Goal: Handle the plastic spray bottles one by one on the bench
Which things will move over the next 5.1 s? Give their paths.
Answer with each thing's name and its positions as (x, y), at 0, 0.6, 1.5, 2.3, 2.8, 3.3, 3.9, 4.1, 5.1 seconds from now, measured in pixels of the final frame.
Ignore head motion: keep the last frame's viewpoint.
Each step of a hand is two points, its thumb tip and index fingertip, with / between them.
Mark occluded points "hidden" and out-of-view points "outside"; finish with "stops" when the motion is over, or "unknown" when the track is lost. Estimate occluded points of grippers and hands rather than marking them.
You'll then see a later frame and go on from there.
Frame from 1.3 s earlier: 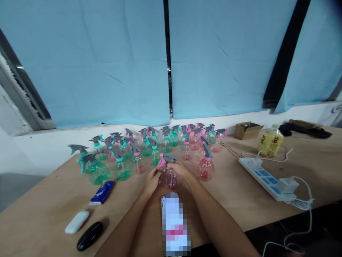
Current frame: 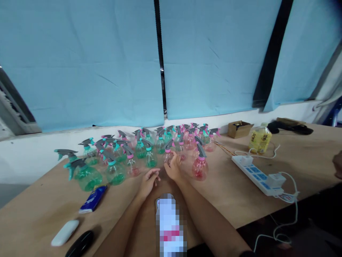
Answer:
pink spray bottle: (169, 158) (166, 156) (163, 153) stops
pink spray bottle: (182, 151) (182, 151) hidden (179, 156) (171, 165) (168, 170) (167, 176) stops

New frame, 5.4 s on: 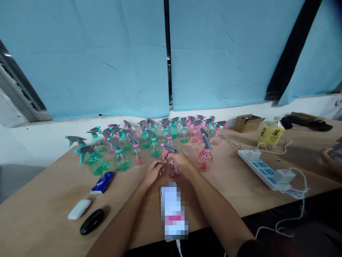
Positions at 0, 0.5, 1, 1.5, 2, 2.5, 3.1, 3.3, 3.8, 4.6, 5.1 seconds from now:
pink spray bottle: (173, 166) (172, 166) (184, 153) (182, 149) (184, 147) (183, 145) stops
pink spray bottle: (205, 158) (205, 158) (205, 158) (205, 158) (205, 158) (205, 158) (205, 158) (205, 158) (201, 158) (173, 168) (172, 169)
right hand: (168, 157)/(166, 156) (168, 157)/(166, 157) (181, 145)/(182, 139) (179, 145)/(185, 138) (183, 145)/(187, 139) (182, 150)/(185, 139) (181, 149)/(185, 138) (182, 154)/(183, 143) (198, 141)/(209, 132) (166, 158)/(163, 158) (166, 159)/(163, 158)

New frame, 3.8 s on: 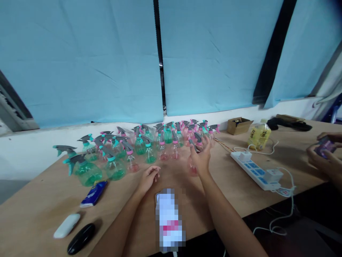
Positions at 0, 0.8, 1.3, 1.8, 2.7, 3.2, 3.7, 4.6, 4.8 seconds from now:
pink spray bottle: (196, 162) (168, 174) (168, 175) (167, 174) (167, 175) (167, 175) (180, 164) (215, 156) (215, 155)
right hand: (192, 146)/(202, 136) (161, 164)/(158, 164) (161, 165)/(158, 164) (162, 166)/(160, 167) (161, 165)/(161, 166) (161, 165)/(161, 165) (179, 153)/(181, 144) (213, 145)/(217, 138) (214, 144)/(221, 138)

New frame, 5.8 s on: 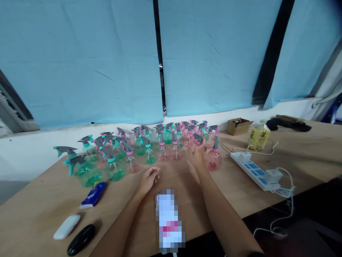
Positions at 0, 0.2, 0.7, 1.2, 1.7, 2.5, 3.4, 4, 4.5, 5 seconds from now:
pink spray bottle: (197, 151) (196, 152) (193, 156) (169, 173) (168, 173) (168, 174) (168, 173) (168, 172) (188, 158) (189, 153)
left hand: (158, 170)/(160, 172) (159, 170)/(160, 172) (159, 170)/(160, 172) (159, 170)/(160, 172) (159, 171)/(160, 172) (159, 170)/(161, 172) (159, 170)/(160, 172) (158, 170)/(159, 171) (130, 161)/(122, 156) (124, 164)/(102, 162)
right hand: (191, 148)/(203, 138) (191, 149)/(201, 140) (188, 148)/(198, 141) (164, 162)/(163, 161) (161, 165)/(160, 166) (162, 167)/(159, 166) unknown

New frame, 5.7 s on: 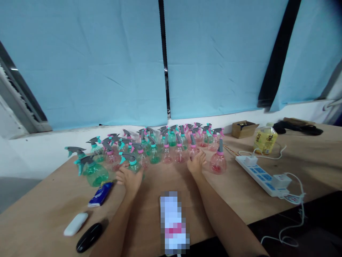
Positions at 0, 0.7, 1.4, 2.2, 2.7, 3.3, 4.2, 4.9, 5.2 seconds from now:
green spray bottle: (133, 170) (160, 170) (170, 176) (170, 177) (170, 176) (170, 177) (169, 174) (158, 170) (153, 168)
left hand: (143, 166)/(127, 166) (168, 175)/(157, 167) unknown
right hand: (190, 157)/(198, 149) (166, 163)/(168, 149) (164, 166)/(158, 161) (165, 166)/(159, 164) (165, 166)/(159, 164) (164, 166)/(160, 165) (166, 161)/(166, 156) (164, 163)/(162, 162) (161, 166)/(160, 163)

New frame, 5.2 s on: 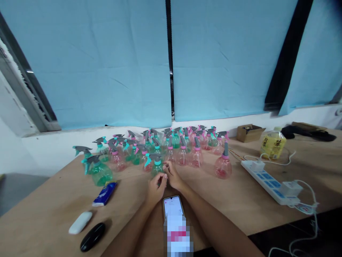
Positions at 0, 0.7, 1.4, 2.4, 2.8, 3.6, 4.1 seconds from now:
green spray bottle: (158, 170) (136, 175) (124, 174) (121, 175) stops
pink spray bottle: (146, 161) (146, 161) (146, 161) (165, 168) (173, 172) (174, 179) (174, 179)
left hand: (166, 177)/(167, 181) (149, 168)/(152, 170) (140, 168)/(141, 168) unknown
right hand: (165, 168)/(164, 164) (162, 171)/(160, 171) (164, 172)/(161, 170) (164, 170)/(166, 160) (169, 162)/(168, 160) (168, 169)/(166, 169) (168, 169)/(166, 170)

